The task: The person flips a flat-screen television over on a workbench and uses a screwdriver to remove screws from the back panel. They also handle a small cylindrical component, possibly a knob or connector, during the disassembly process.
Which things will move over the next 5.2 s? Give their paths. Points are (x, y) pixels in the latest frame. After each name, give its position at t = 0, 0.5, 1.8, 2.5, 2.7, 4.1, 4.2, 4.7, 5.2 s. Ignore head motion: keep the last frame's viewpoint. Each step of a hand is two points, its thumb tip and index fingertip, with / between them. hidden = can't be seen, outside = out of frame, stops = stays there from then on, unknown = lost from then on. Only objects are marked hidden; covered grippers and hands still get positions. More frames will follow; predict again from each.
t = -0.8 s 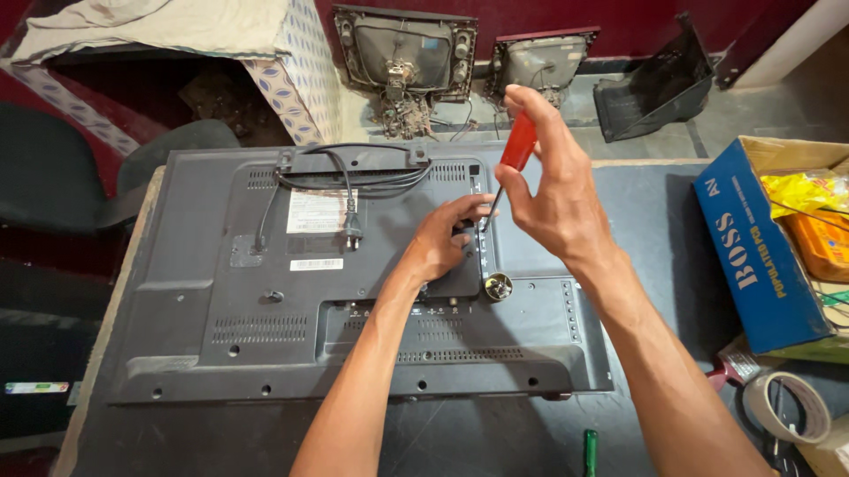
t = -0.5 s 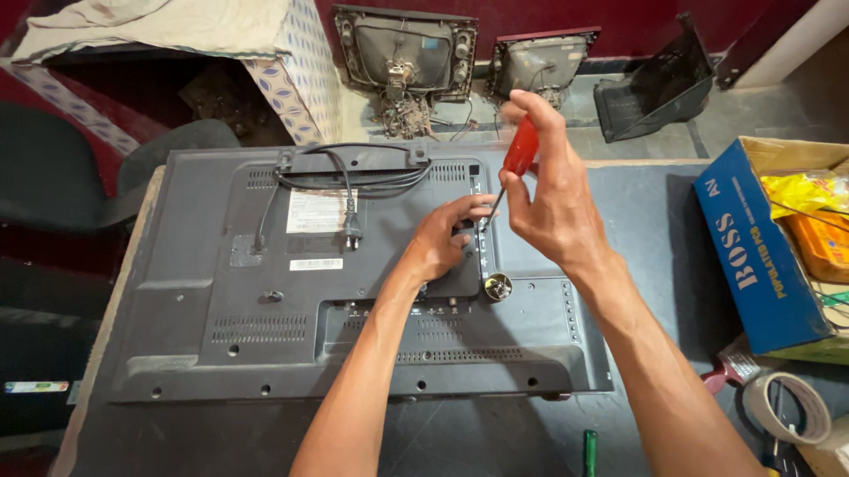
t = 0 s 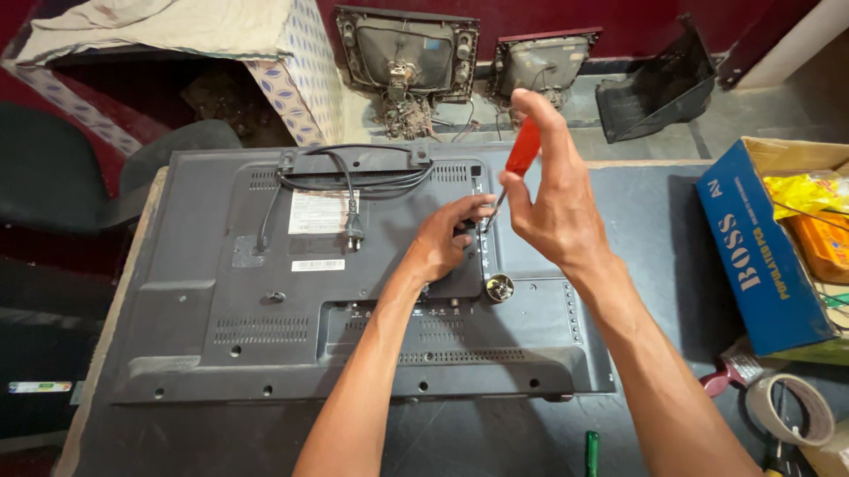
red-handled screwdriver: (516, 162) (517, 166) (511, 167) (522, 176) (523, 175) (511, 175) (512, 177) (511, 180) (520, 165)
right hand: (498, 175)/(523, 95) (502, 174)/(526, 95) (490, 179)/(510, 106) (500, 181)/(536, 108) (504, 179)/(537, 108) (495, 189)/(523, 108) (491, 189)/(516, 113) (498, 190)/(516, 115) (500, 181)/(528, 96)

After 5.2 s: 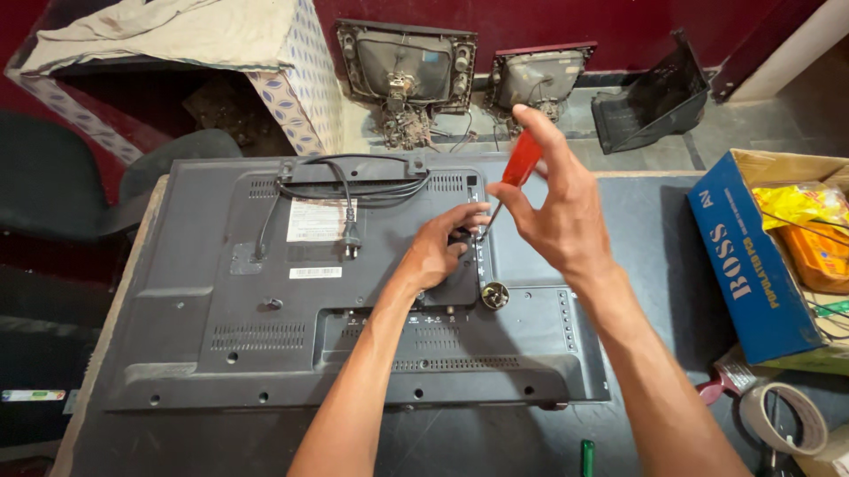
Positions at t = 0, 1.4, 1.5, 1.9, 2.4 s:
red-handled screwdriver: (513, 175) (641, 217) (647, 225) (648, 237) (667, 242)
left hand: (456, 254)/(486, 206) (482, 263)/(478, 237) (482, 261)/(476, 238) (479, 259)/(488, 239) (492, 285)/(494, 278)
right hand: (494, 190)/(521, 108) (627, 218)/(735, 169) (633, 226)/(745, 179) (635, 235)/(749, 190) (657, 247)/(772, 209)

